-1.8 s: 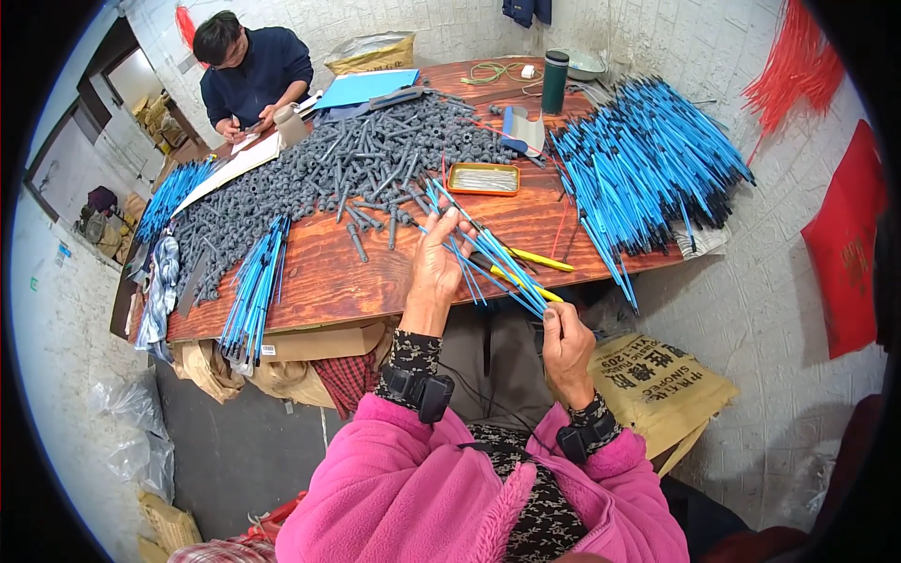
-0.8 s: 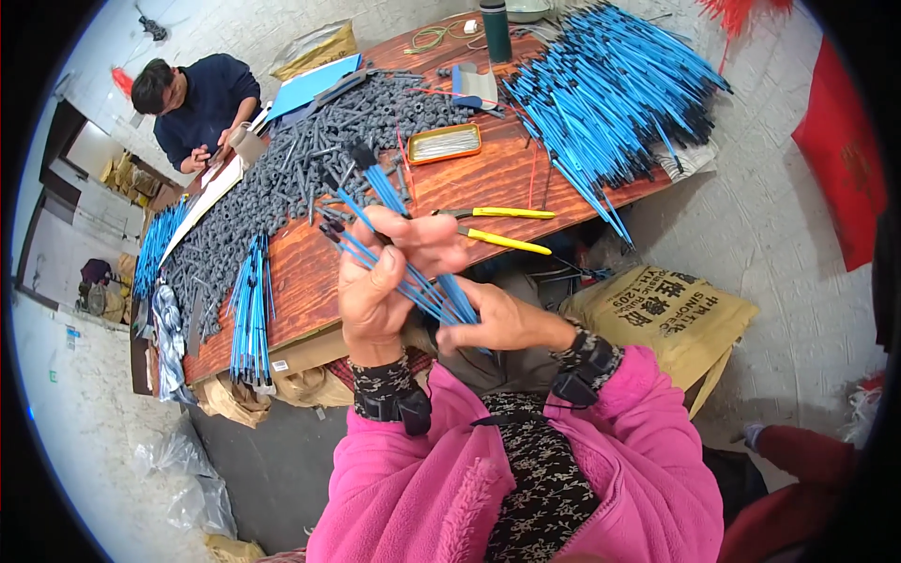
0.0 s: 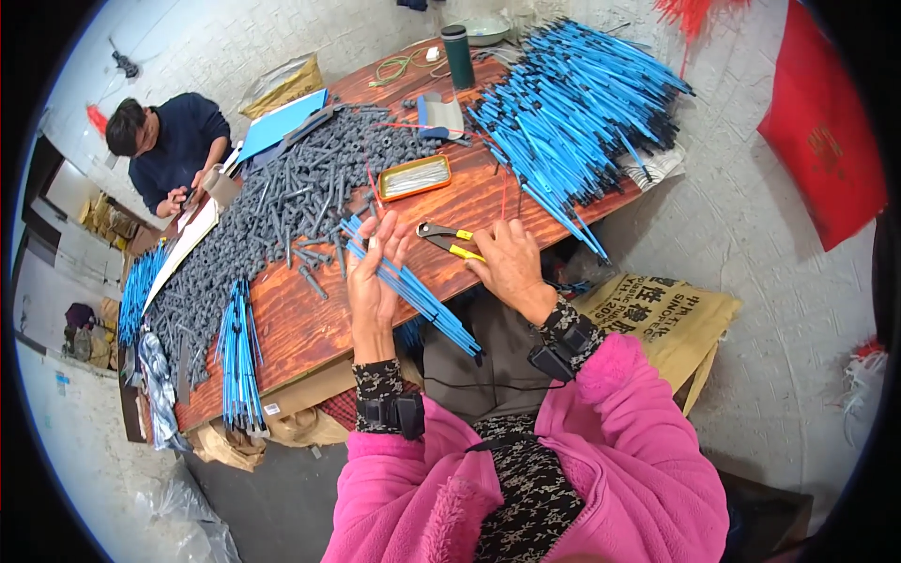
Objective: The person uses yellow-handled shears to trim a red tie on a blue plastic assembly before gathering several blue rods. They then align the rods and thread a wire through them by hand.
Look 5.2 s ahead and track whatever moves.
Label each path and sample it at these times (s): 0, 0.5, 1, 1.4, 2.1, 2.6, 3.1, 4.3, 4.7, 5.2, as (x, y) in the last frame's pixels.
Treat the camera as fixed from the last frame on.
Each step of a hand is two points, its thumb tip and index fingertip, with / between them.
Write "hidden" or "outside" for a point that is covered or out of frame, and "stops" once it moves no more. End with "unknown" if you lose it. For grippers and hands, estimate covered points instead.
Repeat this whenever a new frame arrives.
bundle of blue rods: (412, 289) (421, 283) (427, 288) (429, 287) (433, 287) (428, 291) (430, 283) (428, 273) (431, 287) (432, 297)
blue hinged rod assembly: (570, 222) (559, 205) (554, 228) (568, 216) (485, 266) (549, 185) (463, 247) (447, 267) (463, 269) (449, 288)
right hand: (477, 258)/(484, 241) (583, 228)/(596, 222) (585, 232)/(587, 234) (609, 260)/(603, 255) (557, 301)/(552, 300) (605, 266)/(591, 261) (525, 302)/(522, 296) (490, 339)/(494, 337) (502, 328)/(514, 319) (502, 288)/(512, 288)

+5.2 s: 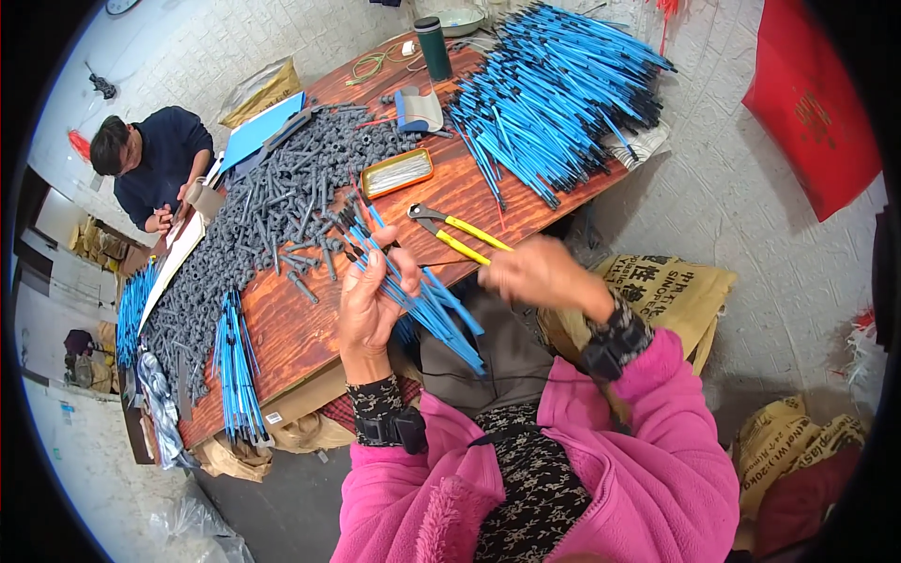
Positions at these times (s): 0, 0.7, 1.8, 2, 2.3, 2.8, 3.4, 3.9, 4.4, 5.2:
bundle of blue rods: (418, 296) (421, 299) (420, 292) (421, 295) (416, 298) (415, 294) (409, 292) (418, 289) (405, 311) (385, 354)
blue hinged rod assembly: hidden (476, 144) (460, 191) (430, 239) (429, 238) (456, 200) (436, 231) (421, 257) (439, 285) hidden
thin red tie: hidden hidden hidden hidden hidden hidden (528, 277) (496, 273) (482, 265) (268, 57)
left hand: (367, 255)/(392, 246) (364, 245)/(383, 239) (353, 234)/(367, 228) (350, 239)/(364, 231) (345, 238)/(358, 228) (340, 241)/(351, 231) (355, 236)/(371, 226) (348, 243)/(358, 236) (363, 266)/(386, 261) (360, 321)/(381, 319)
right hand: (490, 280)/(501, 279) (521, 173)/(522, 186) (539, 225)/(533, 253) (527, 247)/(526, 265) (520, 262)/(524, 265) (548, 243)/(546, 257) (527, 259)/(528, 275) (497, 293)/(499, 309) (485, 268)/(469, 289) (223, 38)/(240, 39)

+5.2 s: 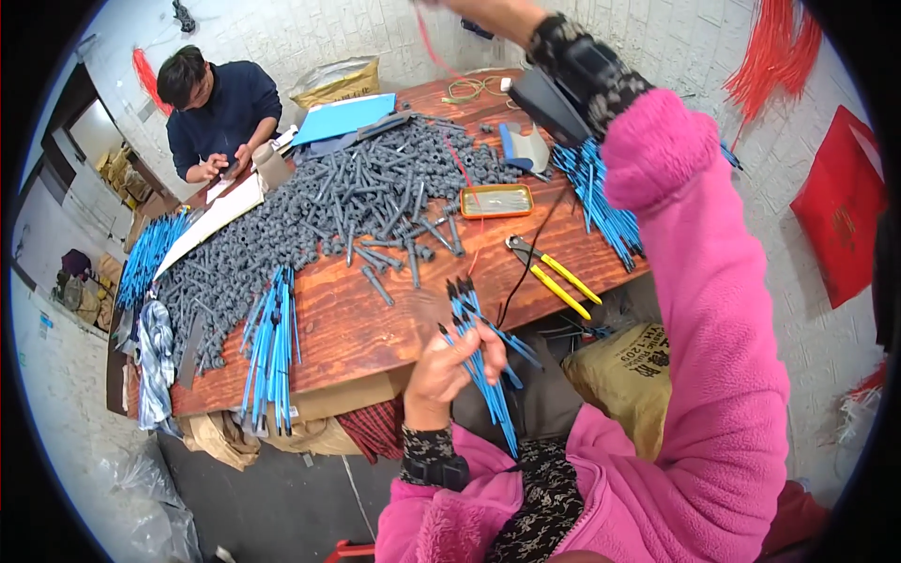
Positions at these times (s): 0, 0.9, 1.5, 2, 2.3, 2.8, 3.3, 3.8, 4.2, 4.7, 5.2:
bundle of blue rods: (483, 369) (482, 344) (492, 296) (498, 296) (495, 302) (500, 297) (494, 304) (502, 302) (501, 307) (508, 318) (517, 318)
blue hinged rod assembly: hidden hidden hidden (629, 176) (609, 166) (547, 249) (537, 252) (524, 263) (530, 273) (528, 308) hidden
thin red tie: (429, 42) (395, 154) stops
left hand: (466, 331)/(485, 334) (493, 310)/(505, 298) (476, 263)/(472, 241) (460, 242)/(456, 227) (463, 247)/(461, 231) (474, 238)/(473, 220) (462, 240)/(459, 232) (463, 244)/(461, 240) (465, 249)/(467, 241) (463, 263)/(469, 242) (488, 269)/(492, 251)
right hand: (409, 0)/(413, 11) (497, 291)/(470, 271) (602, 222)/(605, 204) (640, 197)/(646, 198) (637, 203)/(636, 213) (610, 286)/(618, 289) (592, 304)/(604, 308) (580, 321)/(588, 317) (583, 327)/(588, 316) (551, 361)/(552, 342) (537, 342)/(522, 305)

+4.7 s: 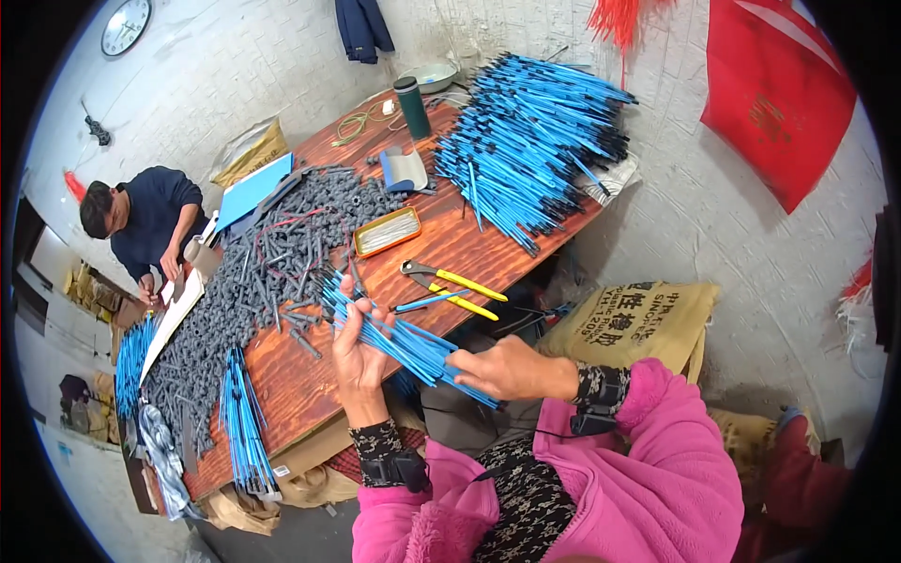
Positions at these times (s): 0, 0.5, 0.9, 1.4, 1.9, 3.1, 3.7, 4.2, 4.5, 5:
bundle of blue rods: (405, 345) (409, 345) (394, 330) (395, 327) (402, 333) (400, 333) (400, 324) (404, 338) (393, 335) (397, 335)
blue hinged rod assembly: hidden hidden hidden hidden hidden (490, 150) (433, 149) (402, 276) (399, 284) (395, 297)
left hand: (348, 310)/(352, 288) (359, 312)/(364, 292) (338, 298)/(343, 287) (348, 295)/(353, 282) (351, 295)/(358, 284) (338, 302)/(343, 294) (345, 297)/(349, 288) stops
right hand: (466, 372)/(459, 355) (438, 361)/(421, 327) (546, 173)/(546, 175) (540, 150)/(552, 157) (534, 161)/(538, 175) (509, 165)/(516, 164) (494, 177)/(492, 189) (459, 270)/(462, 267) (462, 288)/(463, 287) (458, 308)/(464, 304)

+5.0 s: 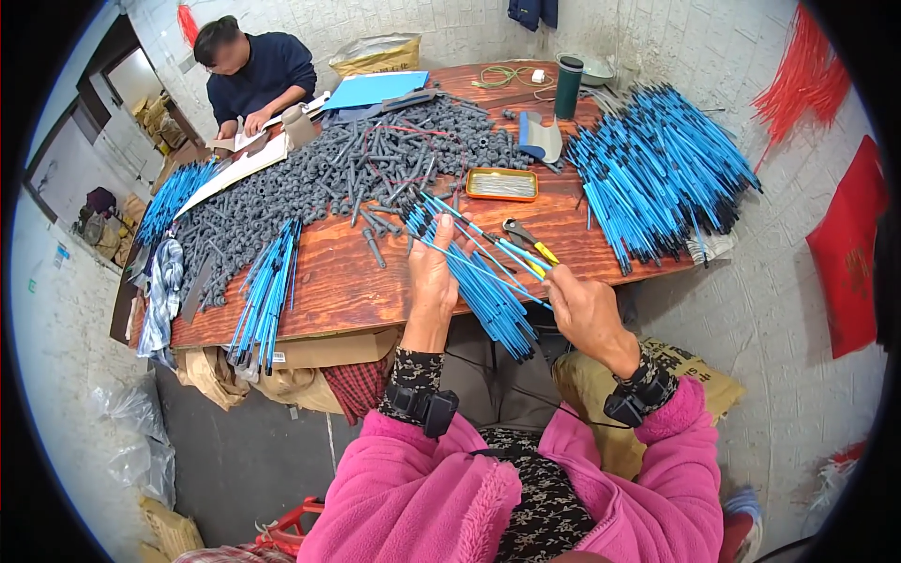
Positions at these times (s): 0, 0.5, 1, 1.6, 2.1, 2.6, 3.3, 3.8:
bundle of blue rods: (476, 281) (483, 292) (484, 286) (474, 298) (475, 259) (475, 255) (466, 257) (472, 262)
left hand: (448, 217)/(448, 215) (459, 230)/(460, 215) (459, 246)/(463, 221) (467, 254)/(471, 242) (478, 228)/(476, 213) (477, 217)/(476, 201) (462, 219)/(460, 203) (459, 219)/(456, 207)
right hand: (549, 285)/(556, 283) (549, 293)/(554, 292) (528, 306)/(533, 304) (522, 334)/(529, 313) (516, 318)/(515, 294) (617, 223)/(628, 226) (618, 216)/(626, 221) (642, 209)/(651, 217)

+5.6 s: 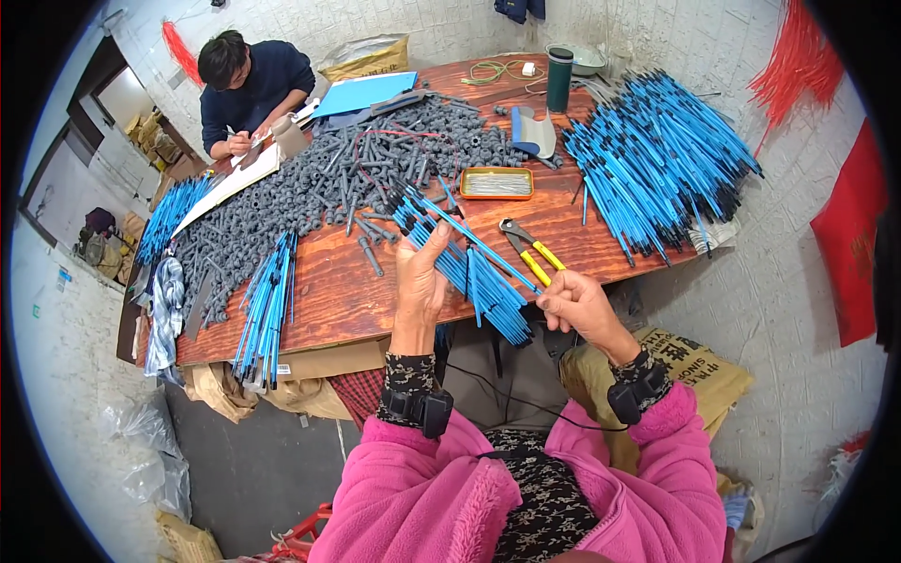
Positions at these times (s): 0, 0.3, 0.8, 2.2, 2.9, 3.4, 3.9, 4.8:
bundle of blue rods: (465, 270) (460, 271) (464, 273) (463, 287) (463, 293) (459, 355) (451, 353) (451, 363)
blue hinged rod assembly: (481, 246) (529, 197) (488, 244) (480, 259) hidden hidden hidden hidden
left hand: (439, 224)/(436, 212) (420, 226)/(419, 217) (438, 223)/(433, 210) (438, 236)/(438, 224) (461, 278)/(467, 258) (470, 330)/(469, 314) (460, 329)/(462, 315) (465, 351)/(471, 338)
right hand: (543, 298)/(547, 303) (587, 282)/(597, 285) (538, 293)/(556, 293) (515, 309)/(528, 320) (510, 316)/(522, 281) (450, 396)/(444, 384) (494, 344)/(491, 331) (450, 332)/(447, 322)

